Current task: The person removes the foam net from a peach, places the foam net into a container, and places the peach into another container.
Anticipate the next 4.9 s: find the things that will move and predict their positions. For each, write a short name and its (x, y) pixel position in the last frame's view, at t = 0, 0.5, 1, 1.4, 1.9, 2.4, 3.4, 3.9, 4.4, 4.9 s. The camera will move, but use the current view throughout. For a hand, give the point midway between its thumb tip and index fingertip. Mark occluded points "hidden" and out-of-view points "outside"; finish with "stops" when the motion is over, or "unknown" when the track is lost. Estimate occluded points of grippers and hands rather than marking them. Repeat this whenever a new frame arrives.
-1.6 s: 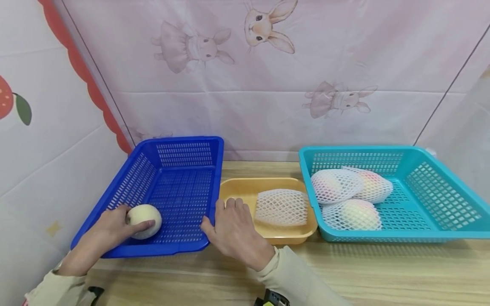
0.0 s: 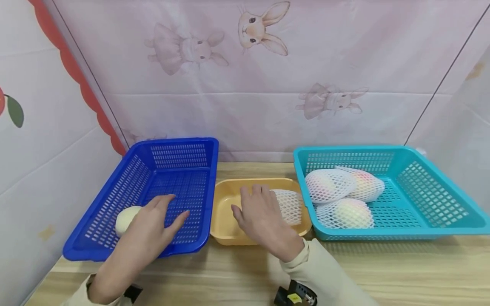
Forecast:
pink and yellow peach: (352, 215) (352, 215) (352, 215) (352, 215) (352, 215) (352, 215) (345, 213) (342, 212) (344, 211) (348, 209)
left hand: (178, 203) (201, 197) (221, 195) (237, 194) (266, 198) (295, 202) (309, 211) stops
right hand: (236, 205) (254, 197) (273, 194) (291, 191) (319, 194) (333, 209) unknown

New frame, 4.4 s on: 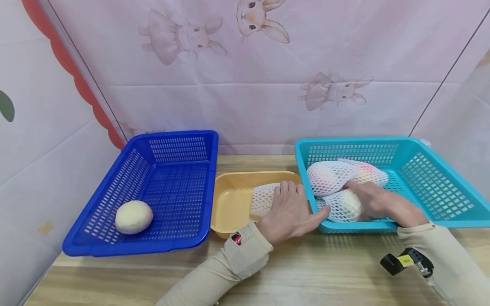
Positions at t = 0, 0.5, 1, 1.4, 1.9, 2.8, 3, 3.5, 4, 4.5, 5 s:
pink and yellow peach: (346, 206) (351, 204) (352, 204) (348, 204) (349, 204) (350, 203) (351, 201) (354, 197) (356, 193) (354, 196) (346, 204)
white foam net: (341, 207) (345, 204) (345, 205) (343, 205) (344, 205) (343, 204) (343, 202) (347, 199) (349, 195) (345, 196) (339, 204)
left hand: (310, 206) (311, 206) (311, 206) (311, 206) (310, 206) (309, 205) (309, 205) (309, 205) (311, 206) (307, 213) (299, 210)
right hand: (344, 204) (352, 202) (347, 204) (346, 204) (349, 207) (347, 202) (346, 199) (349, 196) (351, 192) (347, 192) (341, 199)

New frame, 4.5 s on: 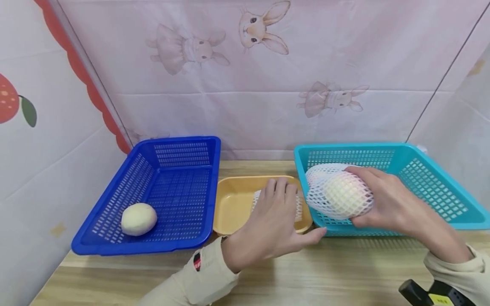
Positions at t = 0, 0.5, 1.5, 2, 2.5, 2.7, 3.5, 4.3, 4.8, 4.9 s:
pink and yellow peach: (348, 195) (341, 200) (305, 239) (296, 253) (291, 262) (289, 265) (286, 268) (291, 268) stops
white foam net: (340, 196) (334, 200) (298, 241) (291, 254) (285, 264) (283, 266) (280, 269) (284, 268) stops
left hand: (306, 214) (297, 211) (266, 238) (262, 249) (259, 260) (260, 264) (260, 265) (261, 265) (258, 264) (257, 264)
right hand: (344, 194) (337, 201) (303, 236) (293, 253) (287, 261) (283, 264) (280, 265) (289, 265) (284, 266) (283, 266)

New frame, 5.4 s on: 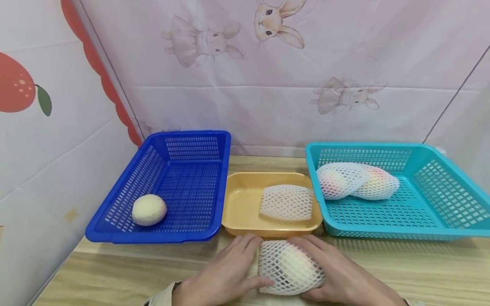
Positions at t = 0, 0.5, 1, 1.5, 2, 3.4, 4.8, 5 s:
pink and yellow peach: (299, 267) (298, 267) (310, 250) (300, 218) (288, 213) (273, 205) stops
white foam net: (291, 267) (291, 268) (300, 252) (292, 217) (280, 216) (269, 208) stops
left hand: (267, 260) (263, 257) (255, 253) (259, 218) (263, 213) (257, 206) (254, 205) (248, 206)
right hand: (288, 264) (290, 267) (302, 252) (294, 218) (282, 214) (295, 203) (298, 201) (300, 200)

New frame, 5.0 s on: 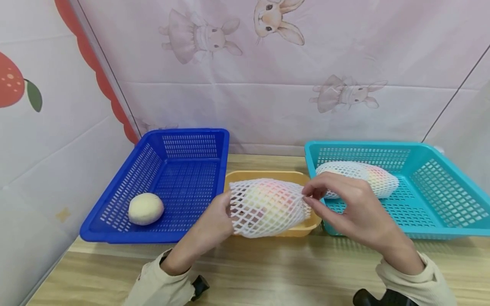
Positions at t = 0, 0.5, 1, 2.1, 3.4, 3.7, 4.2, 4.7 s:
pink and yellow peach: (269, 204) (268, 203) (267, 202) (259, 202) stops
white foam net: (269, 207) (271, 206) (273, 204) (278, 200) (280, 198) (280, 198) (281, 198) (284, 199)
left hand: (246, 205) (243, 204) (242, 200) (249, 194) stops
right hand: (300, 199) (306, 199) (308, 198) (317, 192) (308, 184) (302, 181) (305, 183) (309, 181)

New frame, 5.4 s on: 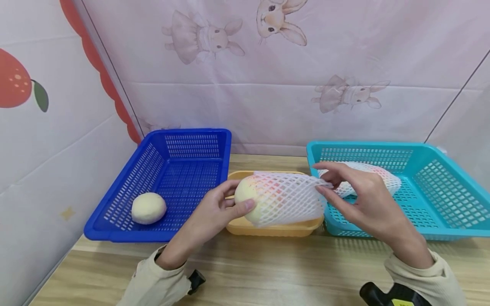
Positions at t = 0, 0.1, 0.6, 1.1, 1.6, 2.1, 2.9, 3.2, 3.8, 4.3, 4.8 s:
pink and yellow peach: (258, 199) (258, 199) (257, 197) (252, 195) (248, 192) (245, 189) (232, 178) stops
white foam net: (289, 198) (289, 198) (291, 197) (293, 195) (293, 194) (293, 193) (293, 190) (287, 196) (278, 201) (280, 206) (278, 205)
left hand: (250, 192) (250, 192) (249, 191) (245, 187) (239, 185) (236, 183) (221, 173) (221, 172) (222, 173) (223, 174) (219, 172)
right hand: (314, 180) (314, 180) (315, 180) (316, 179) (316, 179) (317, 178) (315, 180) (302, 186) (286, 197) (284, 205) (285, 196)

